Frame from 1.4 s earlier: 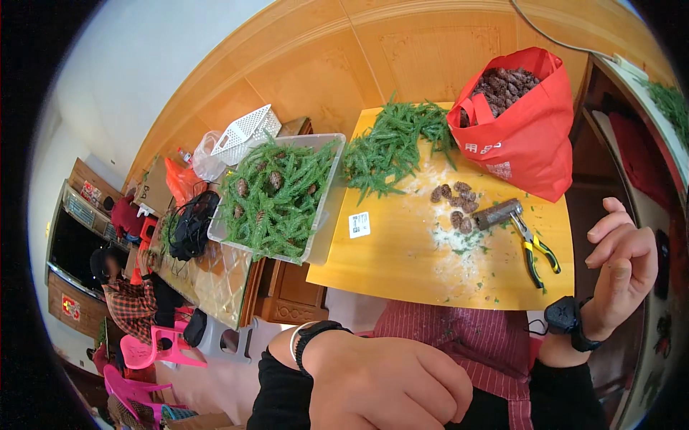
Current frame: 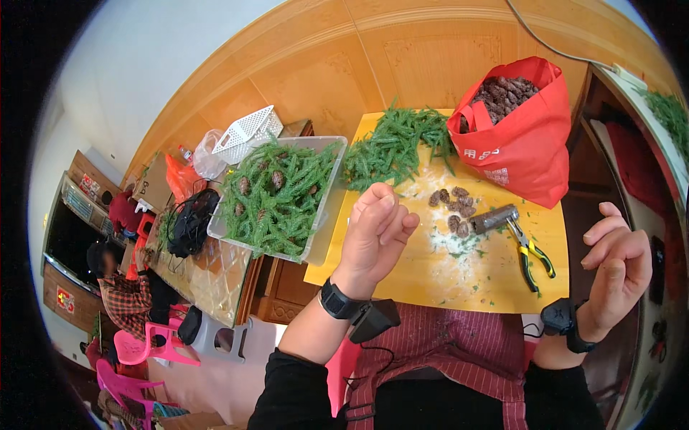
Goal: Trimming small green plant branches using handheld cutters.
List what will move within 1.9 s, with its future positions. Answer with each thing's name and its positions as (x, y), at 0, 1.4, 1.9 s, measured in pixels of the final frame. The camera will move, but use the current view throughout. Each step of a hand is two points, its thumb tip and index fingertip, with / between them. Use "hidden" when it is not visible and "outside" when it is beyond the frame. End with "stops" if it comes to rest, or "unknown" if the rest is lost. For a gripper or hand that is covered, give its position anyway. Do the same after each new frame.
left hand: (390, 193)/(383, 206) (351, 310)/(363, 320) (352, 191)/(361, 189)
right hand: (615, 260)/(609, 259) (530, 126)/(528, 117) (434, 103)/(437, 99)

